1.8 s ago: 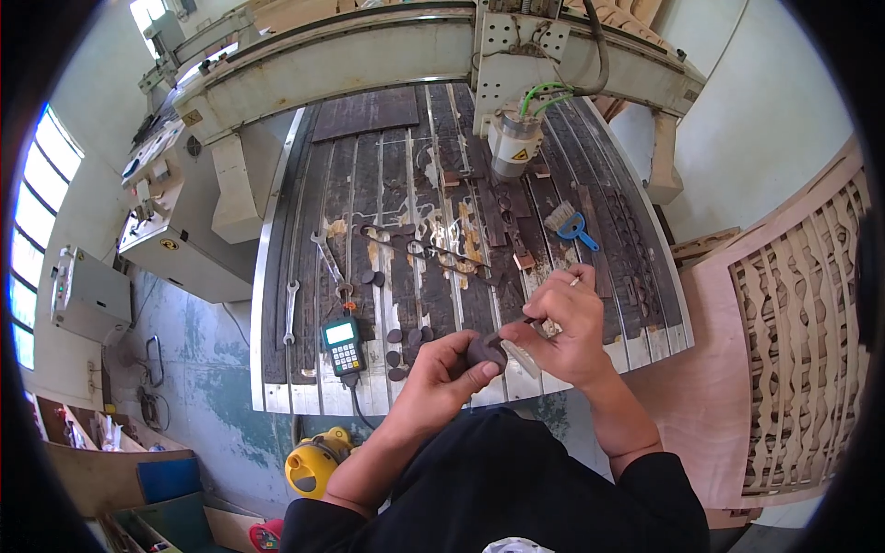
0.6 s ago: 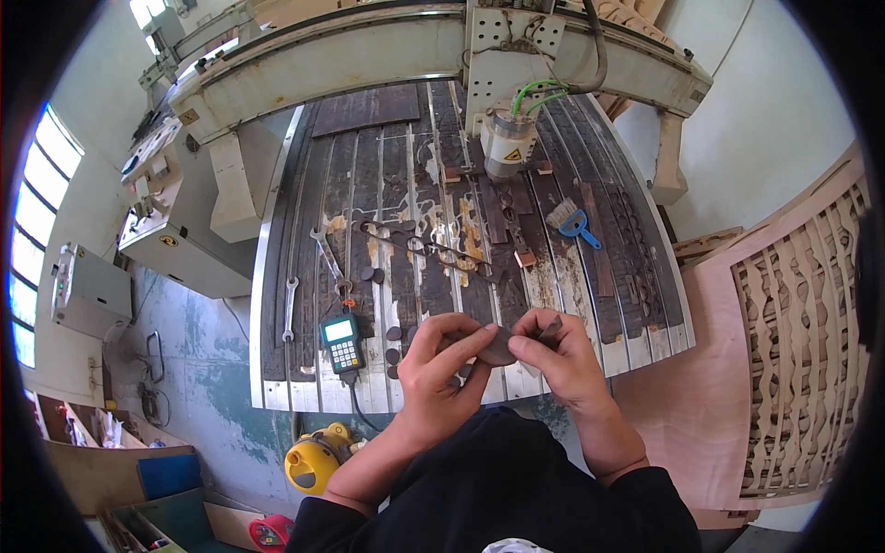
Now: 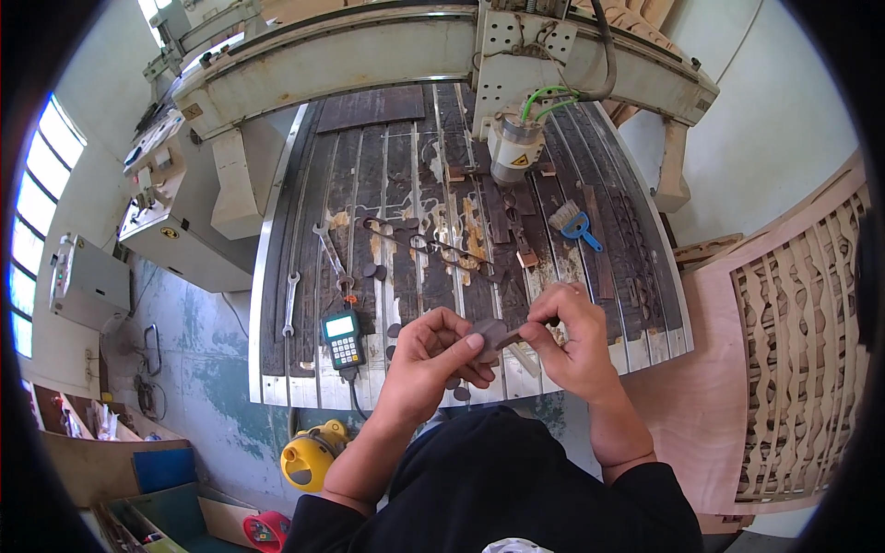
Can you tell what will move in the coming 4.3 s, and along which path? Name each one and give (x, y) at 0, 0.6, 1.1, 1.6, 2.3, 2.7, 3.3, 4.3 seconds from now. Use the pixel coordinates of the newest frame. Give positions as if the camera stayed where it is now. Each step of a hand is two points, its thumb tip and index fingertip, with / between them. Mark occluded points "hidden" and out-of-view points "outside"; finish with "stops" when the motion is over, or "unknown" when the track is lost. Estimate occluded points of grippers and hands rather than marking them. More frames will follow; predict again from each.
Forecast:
dark round wooden disc: (485, 339) (486, 344) (489, 344) (495, 344) (497, 363) (498, 360) (494, 351) (505, 333)
small folded piece of dark sandpaper: (514, 336) (508, 352) (537, 286) (531, 331) (521, 363) (542, 340) (527, 348) (553, 330)
left hand: (477, 335)/(473, 338) (476, 338)/(469, 344) (478, 341)/(471, 345) (492, 343)/(501, 337) (490, 349)/(502, 356) (491, 348)/(501, 355) (488, 340)/(500, 345) (493, 340)/(502, 330)
right hand: (515, 329)/(539, 321) (503, 350)/(532, 341) (546, 290)/(567, 293) (516, 344)/(557, 327) (513, 350)/(556, 341) (538, 329)/(572, 325) (522, 346)/(553, 336) (521, 340)/(526, 328)

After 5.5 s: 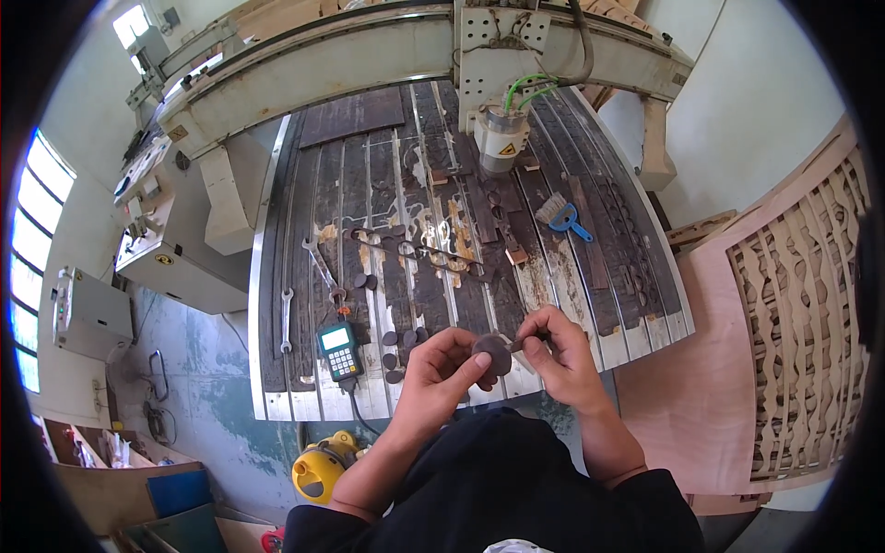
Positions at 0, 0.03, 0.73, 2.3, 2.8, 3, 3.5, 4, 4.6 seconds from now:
dark round wooden disc: (492, 354) (492, 355) (492, 356) (493, 357) (494, 357) (493, 357) (492, 354) (510, 358) (525, 354)
small folded piece of dark sandpaper: (523, 343) (523, 342) (521, 342) (521, 345) (522, 344) (523, 344) (521, 353) (533, 353) (548, 354)
left hand: (485, 355)/(487, 352) (486, 355)/(487, 353) (485, 357)/(488, 352) (488, 356)/(488, 352) (488, 355)/(490, 353) (488, 355)/(489, 351) (477, 359)/(478, 350) (355, 362)/(328, 361) (360, 370)/(348, 365)
right hand: (522, 340)/(524, 338) (523, 340)/(525, 339) (520, 342)/(524, 337) (518, 344)/(522, 339) (521, 342)/(525, 339) (519, 345)/(524, 337) (497, 363)/(507, 354) (514, 362)/(523, 359) (529, 360)/(538, 358)

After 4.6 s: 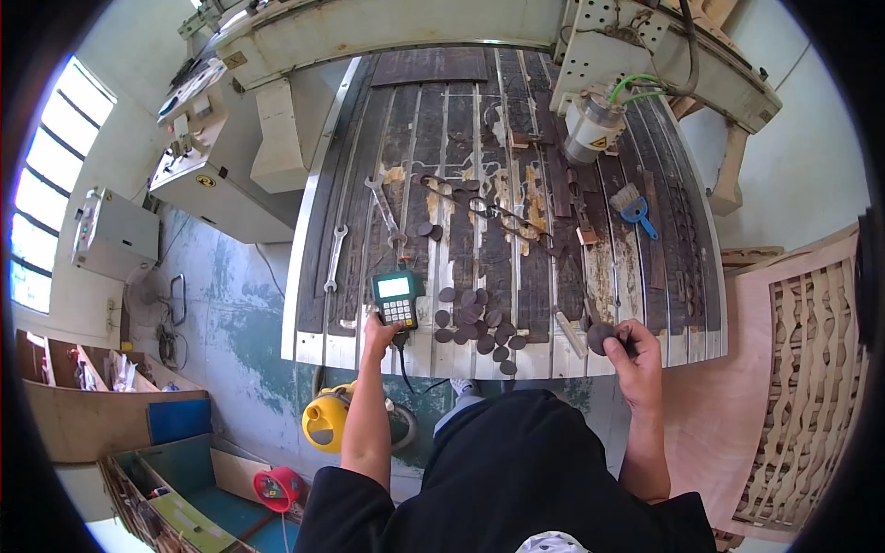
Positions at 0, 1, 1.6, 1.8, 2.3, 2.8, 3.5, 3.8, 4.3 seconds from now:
dark round wooden disc: (602, 337) (585, 333) (583, 336) (583, 338) (581, 342) (590, 342) (583, 342) stops
small folded piece of dark sandpaper: (624, 341) (608, 333) (607, 332) (607, 333) (605, 342) (612, 345) (605, 339) (610, 340) (601, 343)
left hand: (401, 322)/(389, 315) (395, 325)/(388, 316) (399, 323)/(389, 316) (400, 312)/(385, 316) (389, 309)/(382, 318) (398, 301)/(392, 308) (395, 315)/(387, 314) (399, 306)/(385, 314) (394, 306)/(385, 313)
right hand: (605, 344)/(612, 344) (592, 335)/(601, 342) (591, 338)/(599, 343) (589, 340)/(598, 345) (587, 345)/(595, 345) (592, 348)/(597, 348) (587, 343)/(594, 348) (592, 344)/(597, 346) (583, 347)/(587, 346)

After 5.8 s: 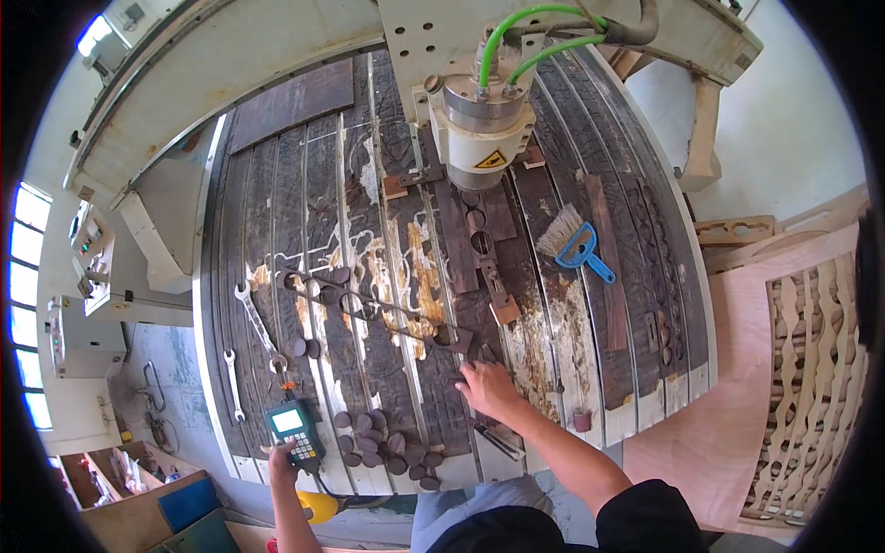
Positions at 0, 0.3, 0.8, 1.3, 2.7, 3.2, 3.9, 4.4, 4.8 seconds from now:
small folded piece of dark sandpaper: hidden hidden hidden hidden (465, 197) (495, 238) (542, 310) (519, 354) (533, 353)
dark round wooden disc: (480, 242) (480, 242) (475, 215) (436, 248) (433, 271) stops
dark round wooden disc: (476, 220) (476, 220) (476, 220) (476, 220) (471, 197) (480, 185) (521, 307) (507, 354) (513, 358)
left hand: (290, 440)/(293, 435) (286, 445)/(290, 441) (286, 447)/(291, 444) (290, 446)/(293, 442) (290, 446)/(294, 442) (292, 446)/(294, 442) (287, 449)/(289, 444) (284, 455)/(281, 449) (305, 441)/(303, 436)
right hand: (459, 385)/(467, 373) (481, 298)/(489, 293) (476, 228)/(474, 213) (433, 266)/(435, 256) (476, 205)/(475, 189) (481, 197)/(486, 181) (522, 324)/(529, 305) (510, 367)/(517, 343) (525, 366)/(527, 342)

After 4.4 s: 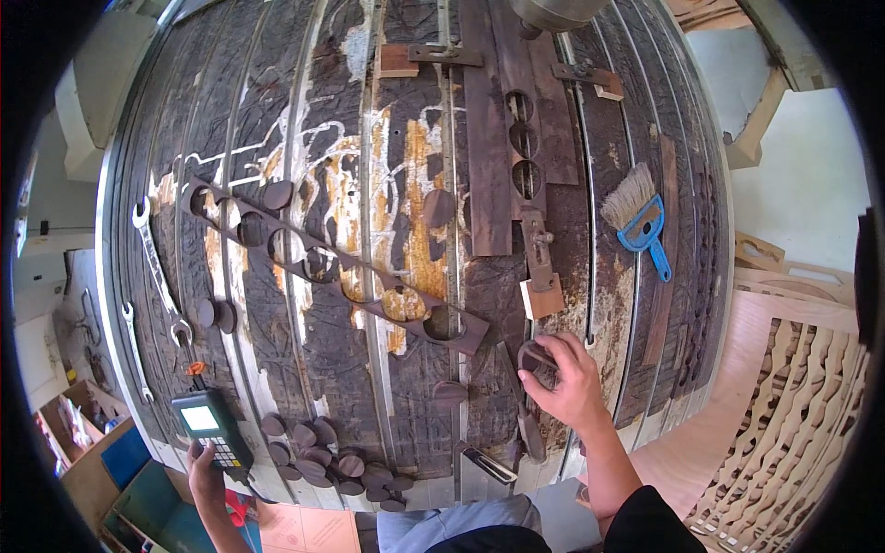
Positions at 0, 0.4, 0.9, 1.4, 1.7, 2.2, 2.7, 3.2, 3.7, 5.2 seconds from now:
small folded piece of dark sandpaper: (543, 357) (573, 366) (541, 505) outside outside outside outside outside stops
dark round wooden disc: (534, 361) (556, 375) (518, 523) outside outside outside outside outside stops
left hand: (207, 445)/(205, 430) (230, 429)/(229, 418) (244, 432)/(233, 414) (252, 427)/(237, 408) (253, 433)/(236, 410) (255, 426)/(237, 407) (261, 422)/(240, 402) unknown
right hand: (527, 372)/(544, 340) (556, 381)/(569, 350) (517, 514)/(541, 498) outside outside outside outside outside outside outside

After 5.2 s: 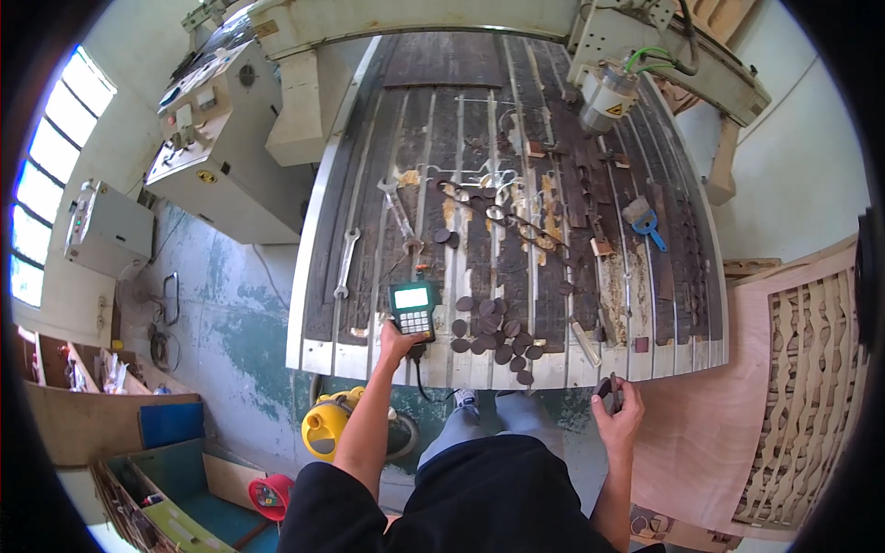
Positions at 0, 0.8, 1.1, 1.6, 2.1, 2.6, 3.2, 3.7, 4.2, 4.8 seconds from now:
small folded piece of dark sandpaper: (614, 386) (592, 381) (590, 378) (601, 365) (613, 362) (614, 375) (614, 383) (588, 364) (626, 343) (665, 304)
dark round wooden disc: (604, 390) (584, 384) (583, 382) (592, 370) (605, 367) (605, 380) (604, 384) (572, 366) (592, 345) (639, 320)
left hand: (420, 337)/(402, 326) (406, 339)/(396, 324) (410, 338)/(396, 323) (405, 337)/(390, 324) (404, 337)/(392, 324) (404, 338)/(388, 325) (409, 334)/(390, 323) (526, 354)/(524, 343) (592, 348)/(592, 345) (646, 327)/(638, 322)
right hand: (598, 397)/(613, 382) (578, 394)/(594, 378) (576, 392)/(592, 375) (587, 380)/(603, 362) (600, 378)/(615, 360) (600, 389)/(616, 373) (598, 394)/(613, 377) (568, 377)/(580, 360) (616, 351)/(616, 341) (666, 308)/(666, 298)

